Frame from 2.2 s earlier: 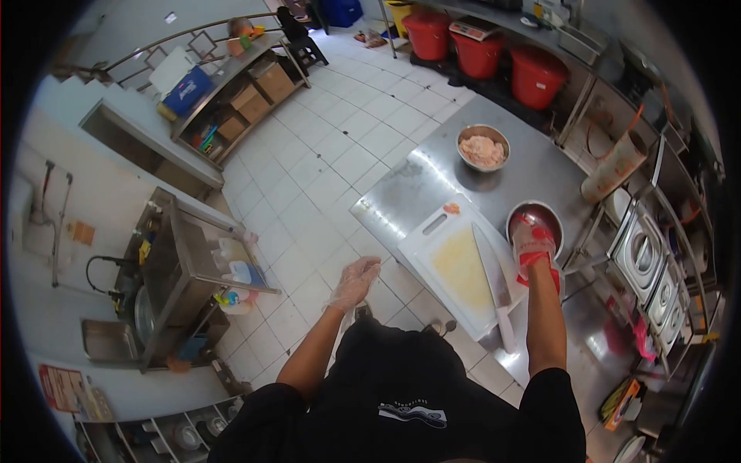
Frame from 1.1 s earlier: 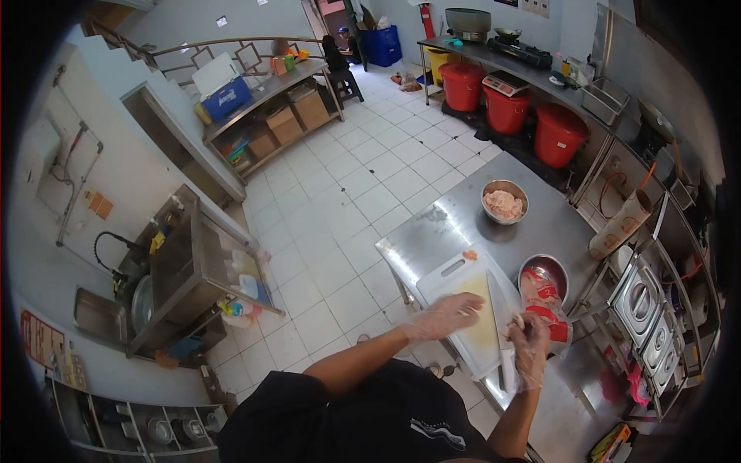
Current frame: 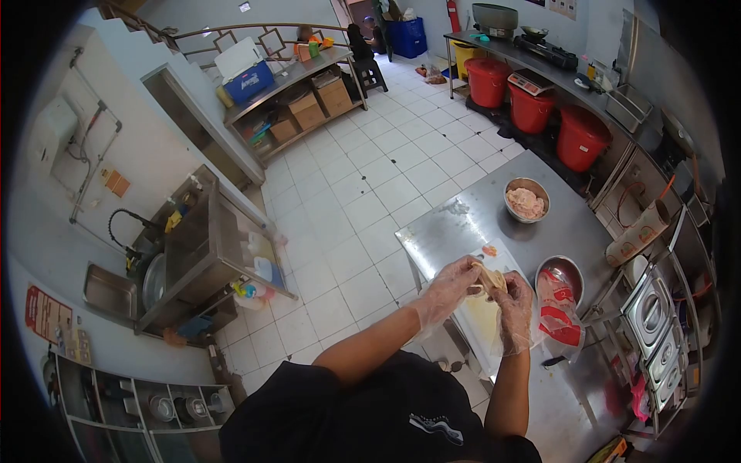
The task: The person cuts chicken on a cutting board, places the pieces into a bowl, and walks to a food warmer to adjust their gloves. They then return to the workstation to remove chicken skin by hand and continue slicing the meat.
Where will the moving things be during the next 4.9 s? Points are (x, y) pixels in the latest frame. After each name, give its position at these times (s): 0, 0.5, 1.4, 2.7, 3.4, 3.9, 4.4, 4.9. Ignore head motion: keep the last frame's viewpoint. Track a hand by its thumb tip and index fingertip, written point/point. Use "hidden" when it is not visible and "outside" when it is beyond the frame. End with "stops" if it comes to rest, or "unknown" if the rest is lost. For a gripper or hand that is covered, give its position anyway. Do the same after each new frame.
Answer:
small pale piece of raw chicken skin: (490, 279) (477, 284) (481, 302) hidden hidden (482, 307) (468, 299) (467, 309)
left hand: (479, 266)/(484, 271) (476, 263)/(481, 267) (483, 311)/(484, 303) (369, 267)/(365, 266) (452, 261)/(450, 258) (491, 284)/(489, 286) (465, 290)/(461, 289) (466, 299)/(469, 298)
right hand: (492, 289)/(493, 283) (483, 289)/(480, 288) (482, 295)/(482, 300) (467, 201)/(462, 167) (590, 248)/(608, 216) (483, 302)/(484, 299) (473, 291)/(470, 288) (468, 294)/(467, 299)

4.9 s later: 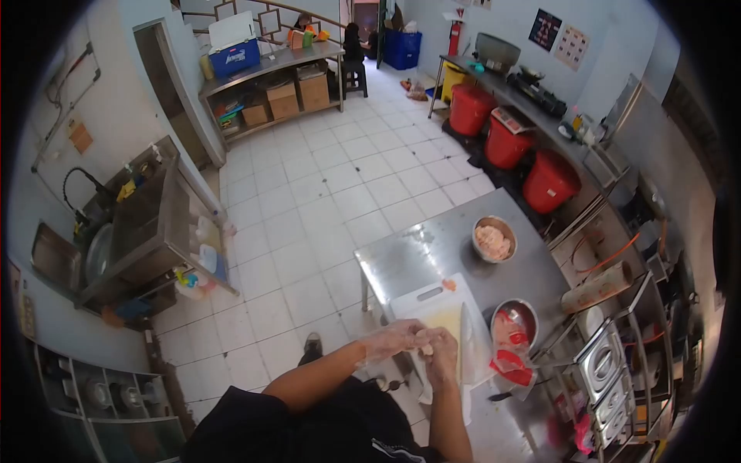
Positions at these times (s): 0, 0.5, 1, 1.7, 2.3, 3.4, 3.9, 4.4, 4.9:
small pale piece of raw chicken skin: (426, 346) (453, 361) (442, 352) (437, 339) (465, 340) hidden hidden hidden hidden
left hand: (426, 336)/(428, 334) (456, 363)/(450, 355) (439, 338)/(447, 342) (429, 323)/(432, 322) (466, 337)/(470, 337) (408, 228)/(409, 227) (446, 258)/(448, 257) (428, 298)/(426, 293) (422, 315)/(418, 309)
right hand: (429, 332)/(427, 336) (458, 346)/(455, 348) (448, 348)/(448, 352) (442, 344)/(442, 344) (451, 341)/(458, 329) (413, 296)/(420, 292) (510, 359)/(510, 357) (500, 327)/(502, 324) (497, 342)/(498, 335)

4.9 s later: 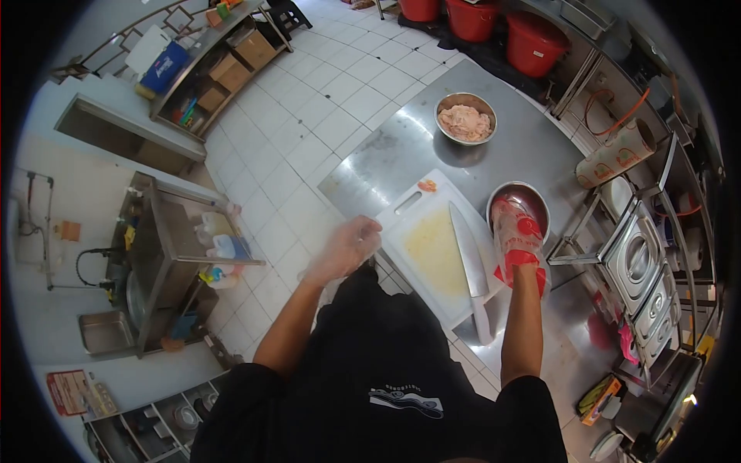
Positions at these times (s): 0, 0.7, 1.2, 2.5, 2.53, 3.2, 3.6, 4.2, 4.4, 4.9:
large pink piece of raw chicken skin: hidden hidden hidden (461, 235) (462, 236) (472, 245) (479, 239) (473, 239) (467, 233) (456, 243)
clear plastic bag with red print: (520, 245) (522, 266) (524, 261) (535, 246) stops
left hand: (380, 240)/(378, 233) (427, 240)/(426, 232) (506, 258)/(517, 260) (465, 245)/(449, 239) (466, 244)/(451, 239) (474, 239)/(470, 232) (467, 252)/(465, 243) (464, 245)/(460, 245) (466, 241)/(459, 231) (457, 218)/(458, 221)
right hand: (504, 240)/(505, 230) (507, 258)/(515, 242) (510, 271)/(511, 262) (460, 244)/(463, 239) (462, 244)/(464, 240) (471, 259)/(471, 262) (490, 239)/(488, 244) (475, 244)/(485, 234) (467, 247)/(476, 236) (468, 253)/(470, 236)

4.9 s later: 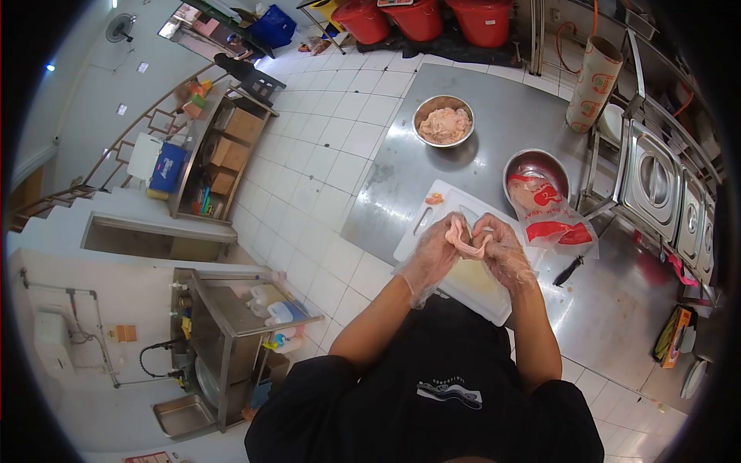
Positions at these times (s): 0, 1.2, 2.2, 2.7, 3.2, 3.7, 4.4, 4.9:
large pink piece of raw chicken skin: (467, 245) (448, 254) (454, 254) (457, 254) (460, 253) (465, 247) (460, 261) (463, 263)
left hand: (457, 223)/(461, 224) (431, 216)/(434, 214) (442, 232)/(442, 228) (467, 243)/(463, 243) (462, 243)/(460, 243) (470, 246)/(465, 245) (463, 253)/(453, 251) (454, 250)/(453, 249)
right hand: (481, 251)/(477, 234) (465, 263)/(469, 272) (466, 253)/(467, 232) (466, 256)/(462, 256) (478, 247)/(477, 247) (468, 258)/(465, 238) (462, 249)/(463, 252) (465, 251)/(467, 252)

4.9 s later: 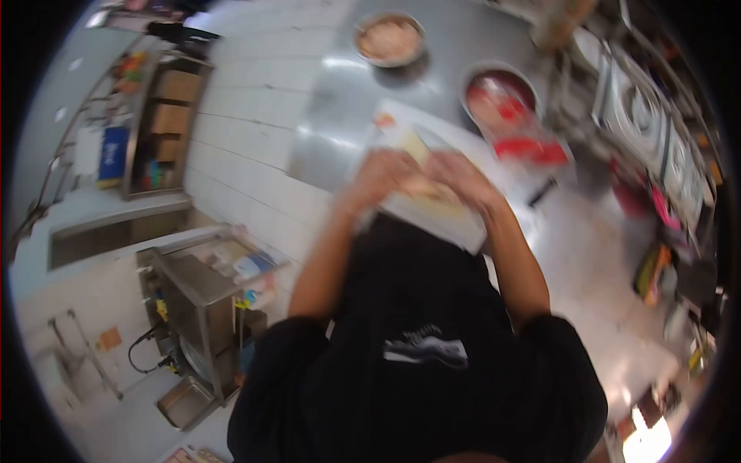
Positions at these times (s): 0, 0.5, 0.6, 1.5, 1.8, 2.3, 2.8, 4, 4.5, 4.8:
large pink piece of raw chicken skin: (425, 188) (416, 154) (418, 161) (414, 184) (406, 182) (406, 177) (410, 180) (409, 207) (410, 192) (408, 188)
left hand: (413, 174)/(411, 172) (393, 164)/(394, 161) (398, 182)/(400, 179) (409, 156)/(402, 153) (406, 156)/(403, 153) (404, 157)/(405, 155) (408, 161)/(414, 159) (400, 214)/(393, 212) (397, 161)/(393, 161) (386, 156)/(383, 153)
right hand: (426, 173)/(428, 174) (444, 160)/(445, 156) (446, 178)/(443, 174) (413, 151)/(415, 146) (407, 156)/(413, 154) (405, 167)/(408, 164) (416, 162)/(409, 154) (422, 205)/(425, 204) (443, 179)/(444, 174) (448, 176)/(447, 172)

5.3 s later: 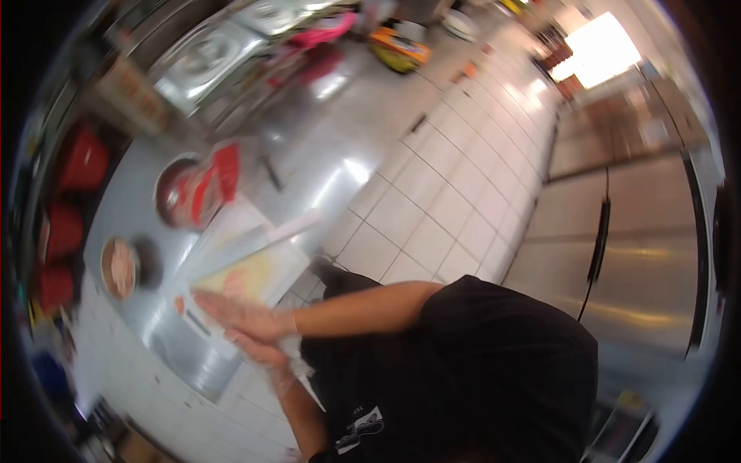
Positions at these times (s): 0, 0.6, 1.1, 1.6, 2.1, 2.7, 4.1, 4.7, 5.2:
left hand: (229, 331)/(209, 305) (498, 235)/(489, 218) (603, 193)/(602, 175) (593, 134)/(594, 143) (593, 93)/(590, 96) (571, 39)/(570, 42) (546, 9)/(526, 2) (569, 25)/(552, 13) (573, 24)/(555, 11)
right hand: (211, 317)/(196, 283) (569, 210)/(544, 180) (595, 171)/(583, 159) (616, 121)/(609, 119) (614, 82)/(598, 65) (583, 34)/(576, 19) (543, 25)/(544, 24) outside/(543, 8) outside

